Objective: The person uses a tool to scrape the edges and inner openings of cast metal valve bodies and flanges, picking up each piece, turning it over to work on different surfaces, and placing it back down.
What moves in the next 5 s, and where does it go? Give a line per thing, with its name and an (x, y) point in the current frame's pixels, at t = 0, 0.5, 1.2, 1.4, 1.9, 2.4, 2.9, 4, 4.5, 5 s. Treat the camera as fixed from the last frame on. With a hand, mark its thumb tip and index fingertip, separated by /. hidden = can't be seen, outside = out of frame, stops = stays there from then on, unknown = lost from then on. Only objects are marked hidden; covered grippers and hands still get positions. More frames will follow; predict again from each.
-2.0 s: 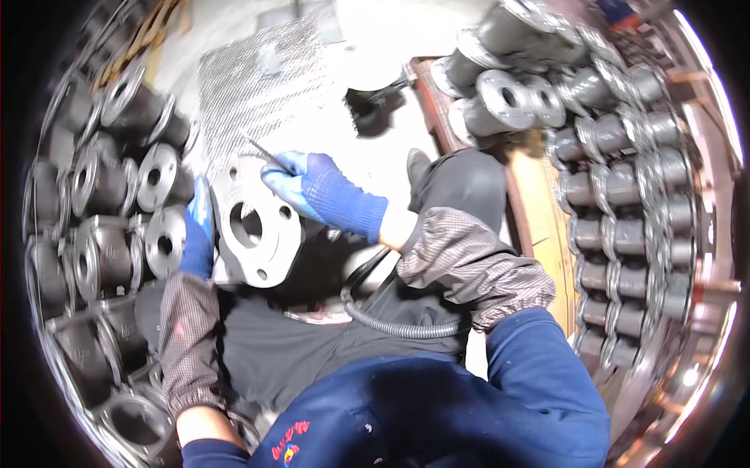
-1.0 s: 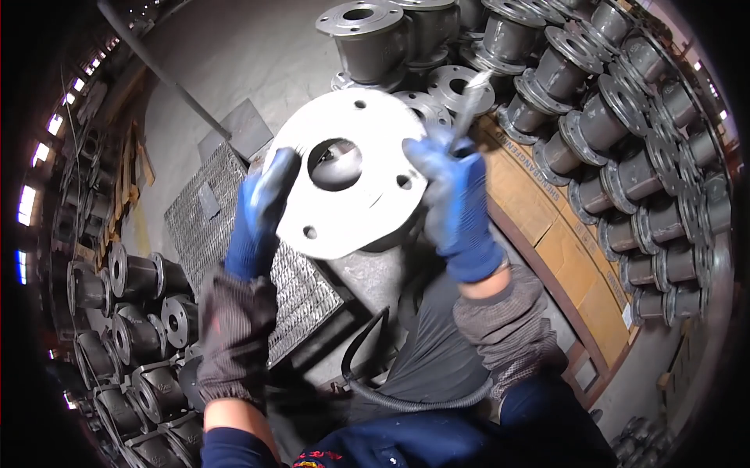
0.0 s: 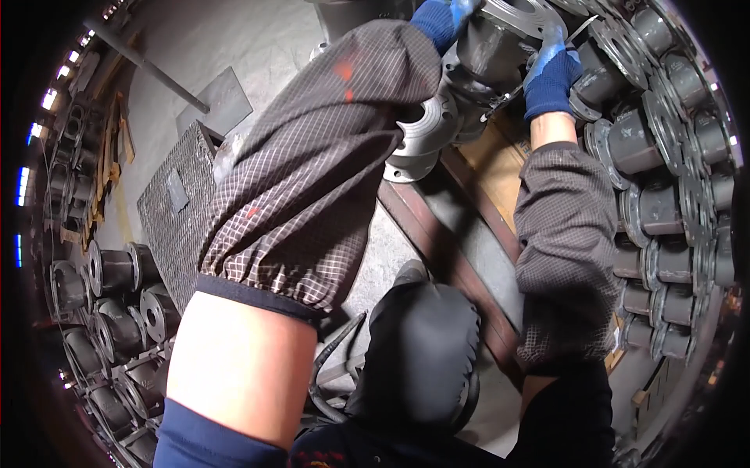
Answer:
grey cast flanged valve body marked 65mm: hidden outside outside outside outside outside outside (157, 460) (189, 346) (178, 365)
long metal file with black handle: (551, 58) (492, 99) (186, 248) (180, 290) (153, 462) outside outside (123, 421) (145, 327) (188, 244)
left hand: (479, 0)/(468, 14) (266, 275)/(272, 274) (210, 361)/(215, 351) (156, 430)/(144, 419) outside outside outside outside/(132, 456) (191, 373)/(206, 359) (152, 378)/(169, 377)
right hand: (552, 27)/(553, 36) (480, 39)/(442, 43) (173, 258)/(182, 265) (153, 288)/(165, 292) outside outside outside (135, 439)/(134, 430) (208, 282)/(220, 286) (177, 257)/(185, 251)

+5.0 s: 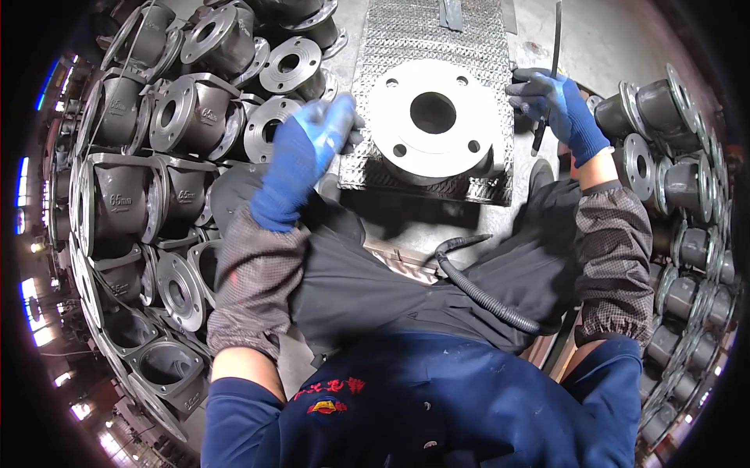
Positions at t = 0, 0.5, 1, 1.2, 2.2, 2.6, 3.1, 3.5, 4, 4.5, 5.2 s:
grey cast flanged valve body marked 65mm: (431, 126) (430, 132) (470, 171) (475, 170) (449, 141) (436, 156) (423, 150) (392, 136) (392, 129) (407, 159) (409, 133)
long metal file with black handle: (551, 82) (546, 94) (538, 111) (542, 122) (522, 109) (585, 122) (528, 117) (474, 114) (464, 90) (481, 117) (486, 108)
left hand: (353, 102)/(360, 123) (410, 68)/(405, 85) (479, 115)/(471, 106) (473, 126)/(465, 109) (433, 125)/(402, 86) (404, 146)/(371, 108) (359, 131)/(359, 114) (322, 119)/(336, 108) (320, 112)/(338, 108) (342, 109)/(367, 109) (341, 102)/(355, 97)
right hand: (533, 74)/(516, 72) (541, 77)/(519, 96) (527, 137)/(519, 113) (537, 132)/(532, 109) (508, 100)/(488, 105) (599, 93)/(549, 99) (514, 116)/(496, 119) (464, 118)/(459, 113) (452, 102)/(446, 99) (468, 154)/(466, 123) (472, 115)/(465, 116)

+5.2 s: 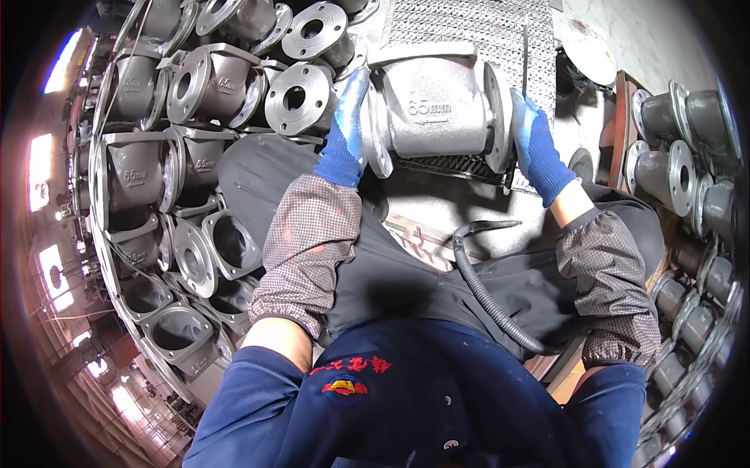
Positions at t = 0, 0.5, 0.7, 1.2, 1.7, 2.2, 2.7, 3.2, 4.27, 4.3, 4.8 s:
long metal file with black handle: (524, 88) (531, 85) (528, 88) (570, 91) (428, 185) (402, 157) (394, 135) (398, 139) (427, 166) (426, 167) (428, 173)
left hand: (360, 71)/(377, 66) (354, 69)/(378, 66) (351, 73)/(369, 67) (356, 78)/(375, 72) (355, 92)/(370, 83) (355, 91)/(371, 83) (360, 93)/(379, 85) stops
right hand: (508, 94)/(501, 93) (521, 86)/(506, 89) (521, 92)/(507, 91) (557, 85)/(553, 73) (439, 221)/(427, 195) (401, 160)/(397, 140) (401, 155)/(392, 139) (406, 148)/(400, 130) (409, 148)/(405, 141) (410, 148)/(409, 143) (409, 142)/(395, 148)

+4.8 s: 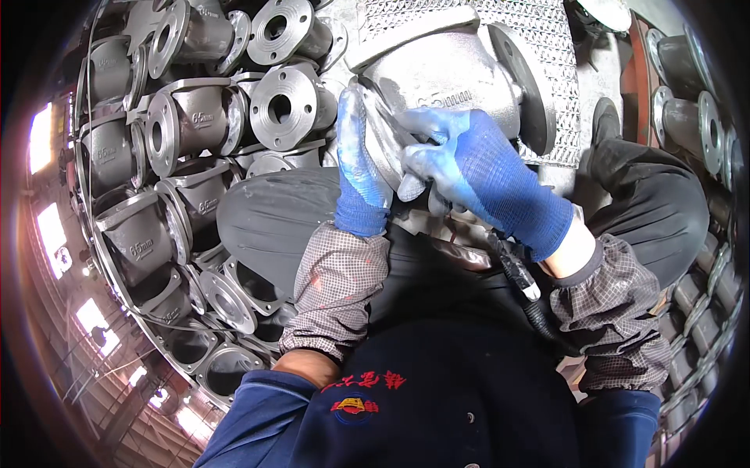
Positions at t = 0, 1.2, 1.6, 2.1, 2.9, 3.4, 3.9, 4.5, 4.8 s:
grey cast flanged valve body marked 65mm: (448, 94) (448, 93) (440, 97) (437, 92) (438, 74) (431, 73) (444, 77) (454, 74) (459, 74)
long metal file with black handle: (451, 187) (426, 188) (547, 121) (609, 199) hidden hidden (539, 50) (563, 67) (601, 182)
left hand: (348, 103)/(372, 79) (343, 100)/(361, 81) (339, 96)/(371, 70) (329, 80)/(365, 61) (354, 49)/(347, 50) (334, 65)/(337, 58) (326, 68)/(342, 64) (353, 44)/(388, 39) (361, 37)/(401, 35)
right hand: (422, 154)/(406, 162) (415, 161)/(401, 128) (550, 127)/(536, 83) (633, 142)/(617, 140) (563, 67)/(555, 58) (530, 61)/(531, 48) (537, 64)/(539, 52) (555, 79)/(548, 68) (605, 154)/(594, 165)

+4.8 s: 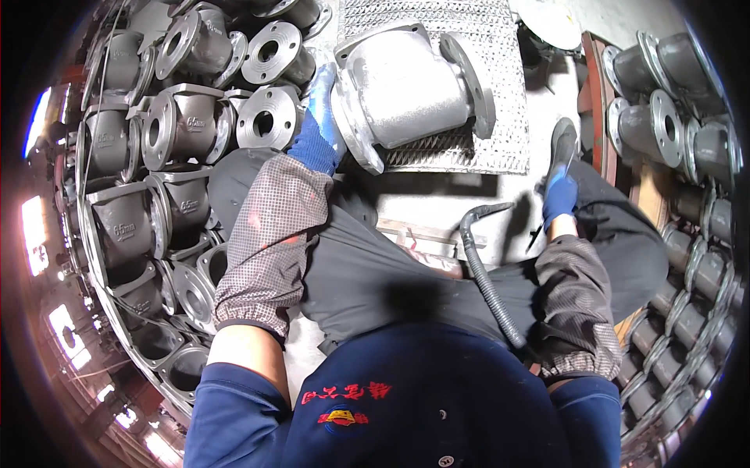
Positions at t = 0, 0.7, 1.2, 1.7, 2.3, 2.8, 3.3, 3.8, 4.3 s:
grey cast flanged valve body marked 65mm: (410, 94) (409, 91) (398, 79) (398, 79) (403, 62) (398, 58) (397, 65) (383, 66) (376, 84)
long metal file with black handle: (555, 193) (556, 174) (452, 235) (444, 174) (391, 80) (386, 82) (383, 98) (400, 73) (454, 63)
pneumatic die grinder with ribbed hose: (476, 214) (516, 197) (406, 166) (407, 151) (397, 122) (391, 121) (384, 134) (382, 98) (379, 64)
left hand: (331, 61)/(364, 62) (341, 77)/(340, 73) (427, 109)/(448, 102) (423, 99)/(459, 102) (335, 106)/(351, 112) (332, 110)/(348, 110) (333, 111)/(348, 108) (344, 123)/(362, 119) (347, 121)/(360, 118)
right hand: (556, 166)/(547, 178) (536, 168)/(532, 169) (452, 126)/(407, 144) (422, 159)/(398, 192) (383, 117)/(373, 103) (380, 116)/(371, 108) (366, 135)/(369, 131) (375, 90)/(378, 94) (426, 70)/(425, 72)

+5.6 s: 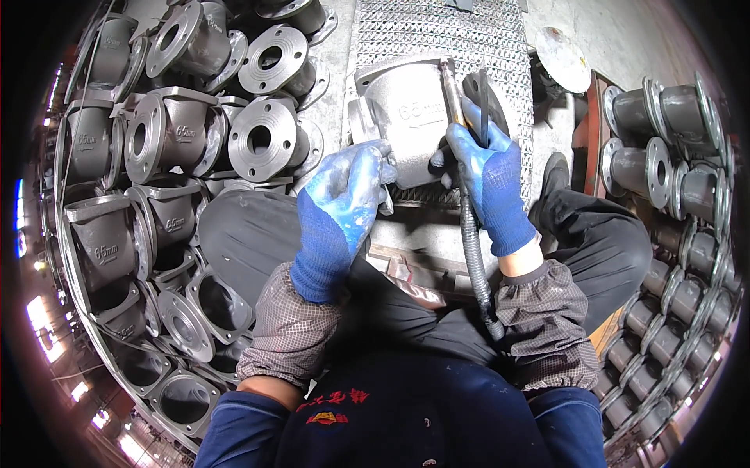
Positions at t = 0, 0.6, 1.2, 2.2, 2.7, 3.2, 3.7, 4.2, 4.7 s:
grey cast flanged valve body marked 65mm: (416, 123) (415, 122) (412, 123) (396, 136) (381, 139) (389, 132) stops
long metal file with black handle: (484, 123) (486, 122) (498, 126) (469, 85) (471, 79) (468, 71) (451, 55) (455, 68) (467, 64)
pneumatic die grinder with ribbed hose: (459, 135) (459, 134) (463, 135) (355, 198) (356, 201) (365, 198) stops
left hand: (376, 159)/(384, 151) (370, 158)/(383, 149) (372, 155)/(384, 151) (325, 145)/(355, 140) (329, 151)/(357, 145) (353, 171)/(356, 135) (355, 179)/(354, 138) stops
right hand: (454, 129)/(455, 109) (452, 131)/(455, 110) (461, 130)/(458, 108) (465, 81)/(435, 32) (455, 80)/(435, 67) (449, 67)/(422, 60) (446, 48)/(422, 47) (432, 64)/(414, 57) (446, 61)/(415, 57)

